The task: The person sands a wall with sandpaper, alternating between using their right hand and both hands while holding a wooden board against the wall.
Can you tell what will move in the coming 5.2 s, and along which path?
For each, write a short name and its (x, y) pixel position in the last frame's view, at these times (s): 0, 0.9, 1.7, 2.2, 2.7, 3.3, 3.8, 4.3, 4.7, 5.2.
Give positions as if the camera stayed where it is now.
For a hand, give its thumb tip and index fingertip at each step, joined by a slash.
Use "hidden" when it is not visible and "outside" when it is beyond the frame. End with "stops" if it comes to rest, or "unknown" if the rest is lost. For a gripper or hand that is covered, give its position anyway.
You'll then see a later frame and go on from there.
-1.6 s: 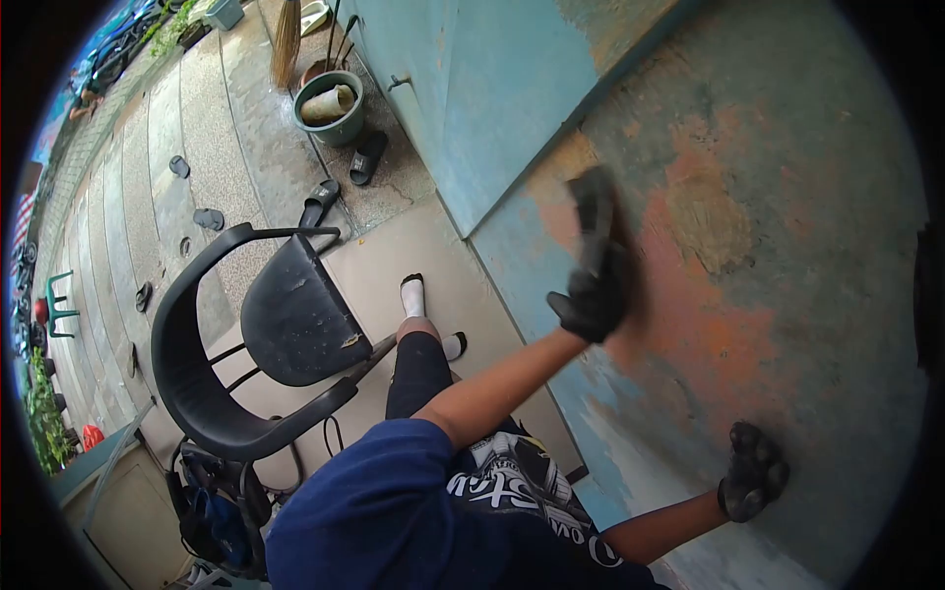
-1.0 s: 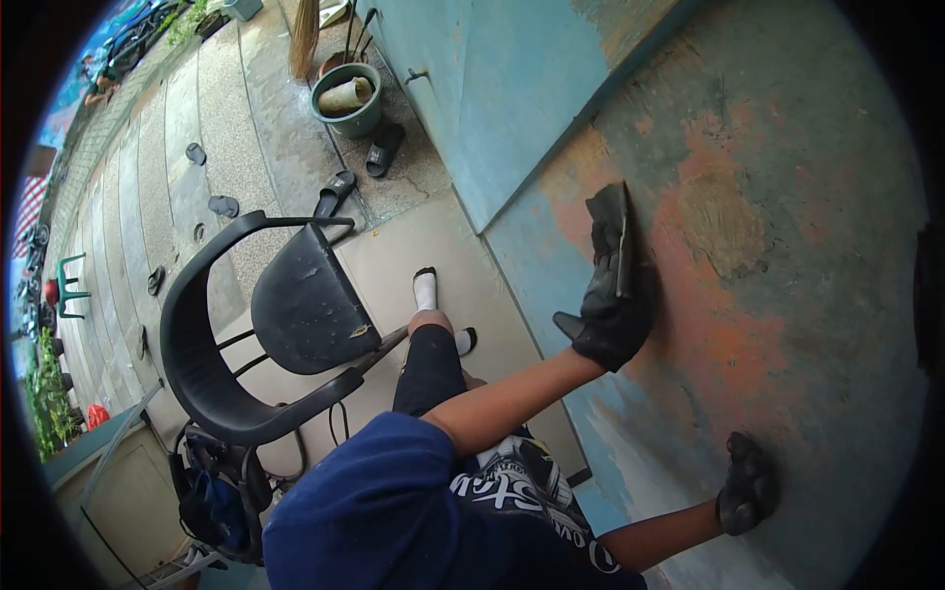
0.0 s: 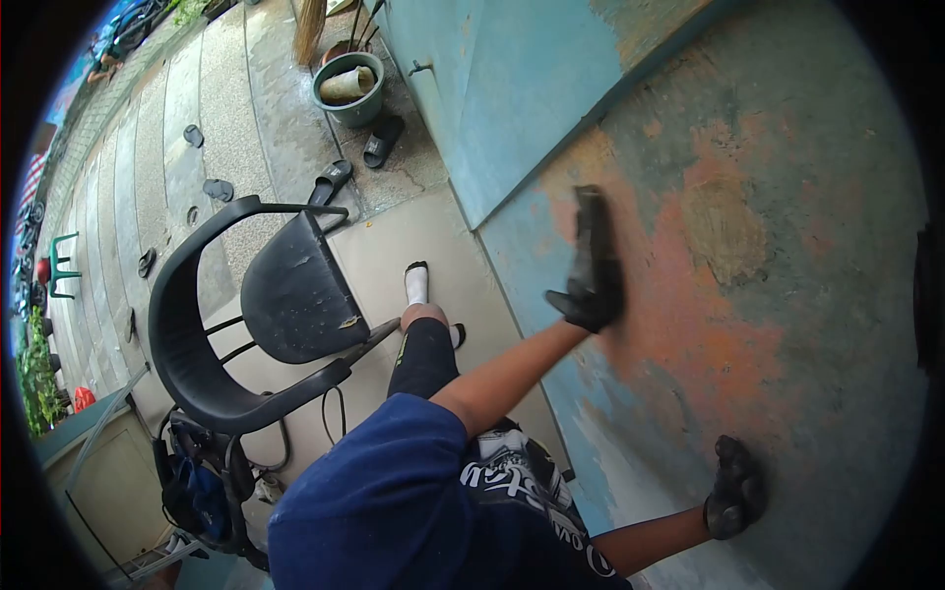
dark gray sandpaper sheet: (592, 227) (623, 241) (541, 233) (551, 237) (635, 175) (620, 215) (618, 225) hidden hidden hidden
left hand: (599, 260)/(586, 233) (630, 266)/(614, 231) (565, 246)/(562, 233) (598, 243)/(591, 234) (672, 224)/(664, 182) (672, 236)/(667, 179) (634, 277)/(646, 229) (739, 416)/(880, 304) (699, 117)/outside (685, 110)/outside
right hand: (733, 518)/(752, 480) (725, 522)/(750, 478) (732, 506)/(747, 461) (728, 486)/(739, 443) (733, 520)/(749, 479) (722, 516)/(744, 480) (697, 424)/(685, 383) unknown

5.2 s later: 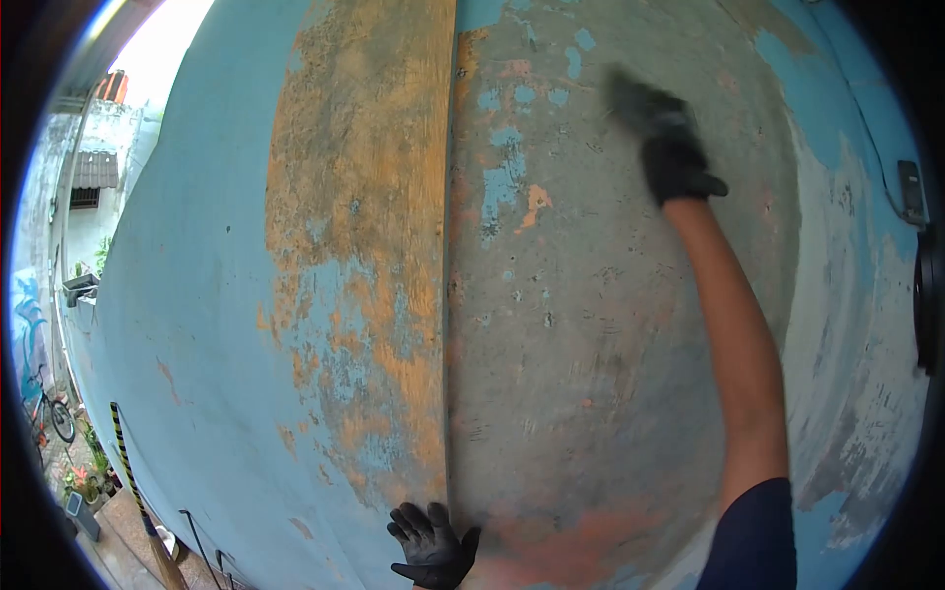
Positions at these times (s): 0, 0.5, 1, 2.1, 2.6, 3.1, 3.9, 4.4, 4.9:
dark gray sandpaper sheet: (638, 106) (609, 287) (718, 212) (661, 264) (724, 208) (770, 188) (775, 276) (778, 359) (740, 450)
left hand: (476, 532)/(432, 501) (473, 542)/(428, 508) (474, 545)/(428, 513) (471, 563)/(427, 524) (472, 565)/(425, 530) (477, 563)/(428, 531) (544, 553)/(482, 538) (599, 534)/(557, 517) (637, 509)/(598, 499)
right hand: (637, 141)/(642, 134) (662, 202)/(655, 168) (706, 211)/(707, 202) (665, 264)/(659, 226) (715, 224)/(710, 186) (761, 202)/(772, 178) (776, 284)/(779, 262) (756, 371)/(770, 346) (759, 446)/(765, 430)

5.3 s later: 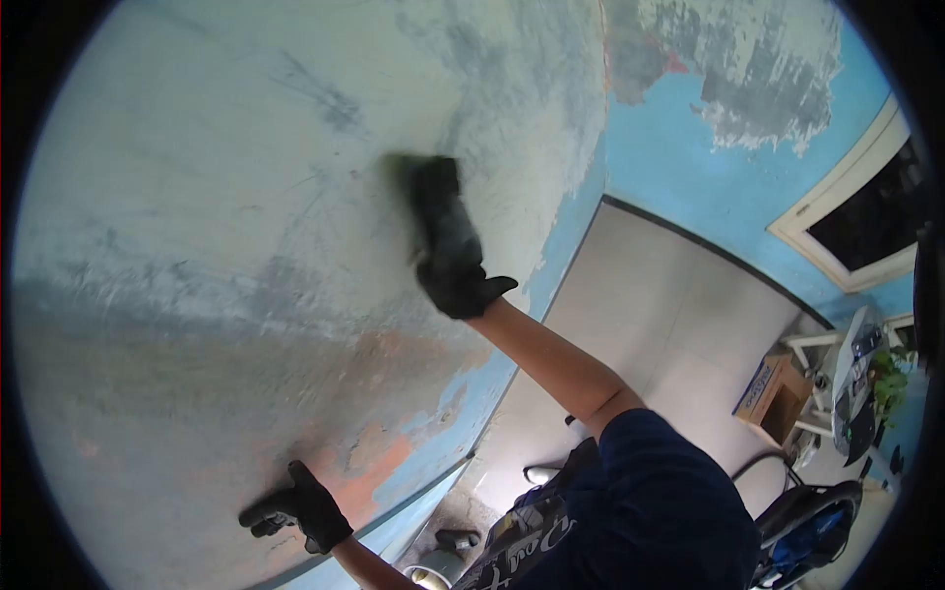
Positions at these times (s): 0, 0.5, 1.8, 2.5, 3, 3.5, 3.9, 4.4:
dark gray sandpaper sheet: (428, 209) (508, 278) (554, 395) (476, 162) (484, 210) (426, 262) (432, 318) (499, 345)
left hand: (282, 463)/(249, 520) (306, 464)/(252, 500) (550, 453)/(550, 451) (335, 460)/(246, 469) (337, 435)/(252, 466) (341, 432)/(253, 465) (338, 435)/(255, 465) (332, 435)/(256, 463)
right hand: (429, 225)/(434, 174) (519, 316)/(509, 272) (564, 425)/(548, 388) (463, 180)/(454, 154) (460, 225)/(460, 202) (449, 256)/(441, 230) (460, 309)/(460, 280) (474, 345)/(462, 328)

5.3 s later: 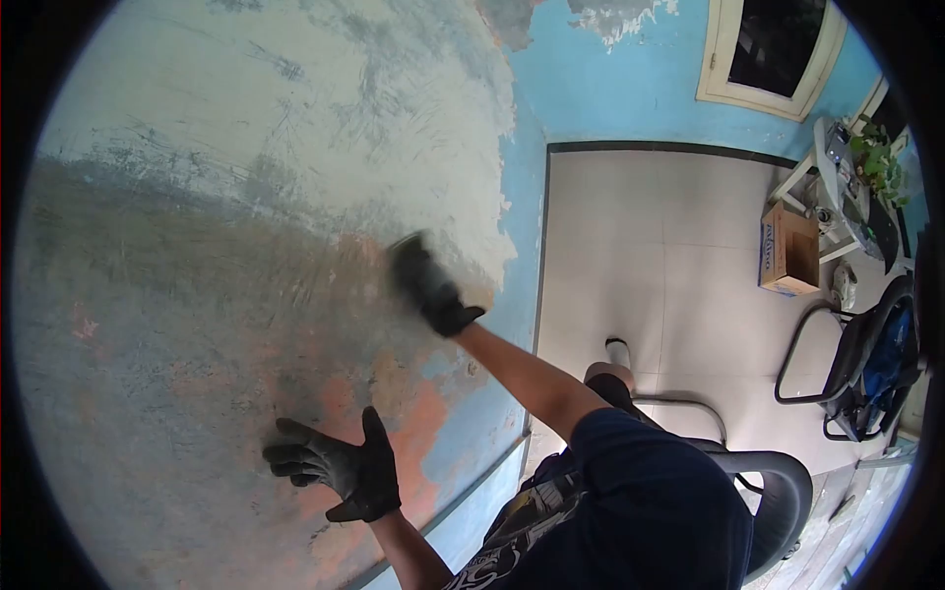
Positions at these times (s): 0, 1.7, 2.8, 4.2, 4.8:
dark gray sandpaper sheet: (413, 265) (516, 253) (457, 181) (410, 101) (459, 32)
left hand: (363, 410)/(278, 425) (333, 443)/(318, 388) (354, 398)/(295, 452) (332, 323)/(296, 355) (313, 308)/(295, 317)
right hand: (410, 286)/(399, 255) (513, 250)/(515, 246) (444, 207)/(440, 189) (455, 82)/(434, 77) (465, 38)/(465, 40)

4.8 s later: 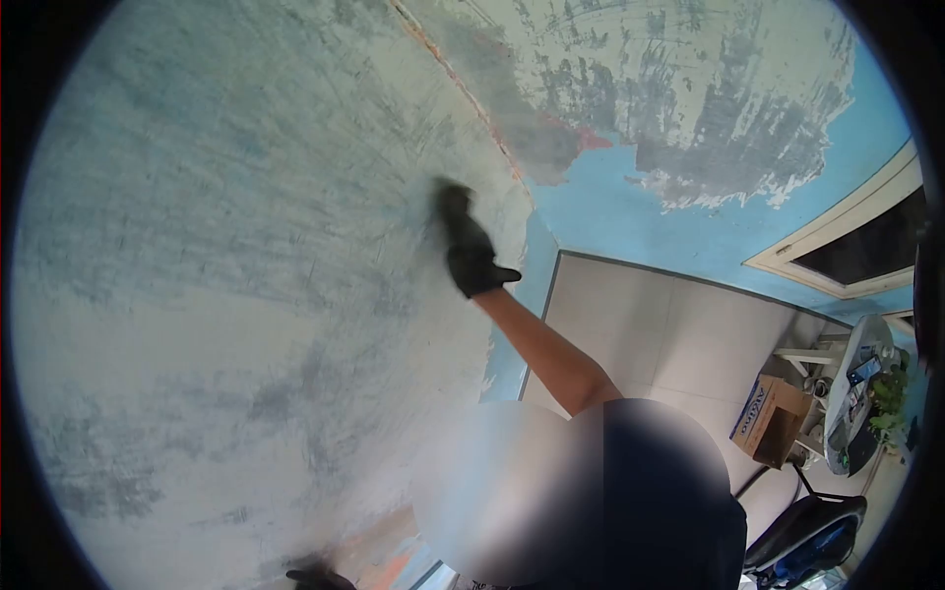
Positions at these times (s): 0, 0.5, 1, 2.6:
dark gray sandpaper sheet: (455, 214) (480, 191) (523, 227) (517, 282)
left hand: (317, 570)/outside (321, 544)/(300, 566) (327, 512)/(304, 529) (312, 498)/(294, 508)
right hand: (458, 250)/(464, 215) (526, 214)/(497, 184) (507, 225)/(514, 211) (514, 295)/(515, 284)

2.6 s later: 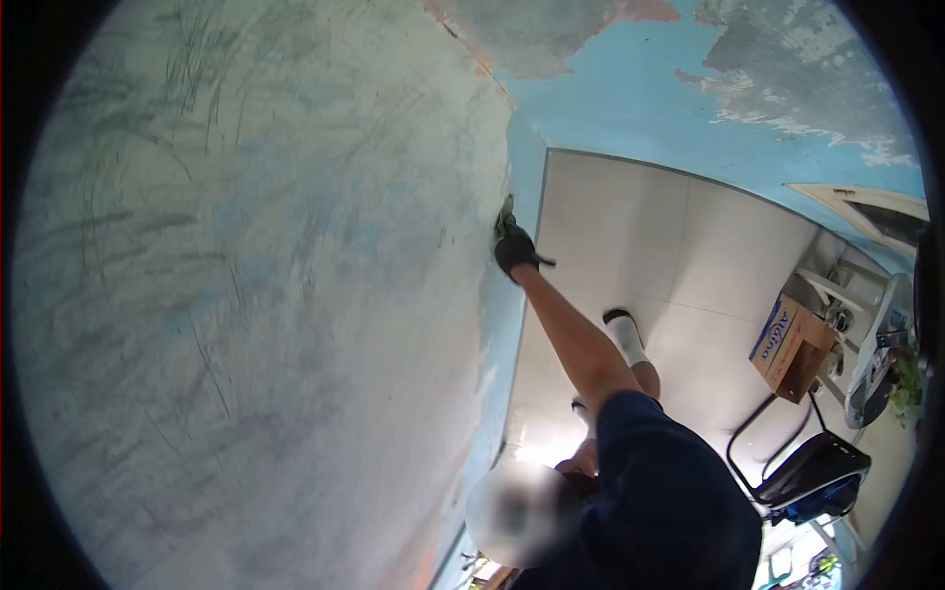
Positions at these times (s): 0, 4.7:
dark gray sandpaper sheet: (505, 223) (366, 409)
left hand: (326, 577)/outside outside
right hand: (503, 243)/(501, 224) (389, 418)/(361, 383)

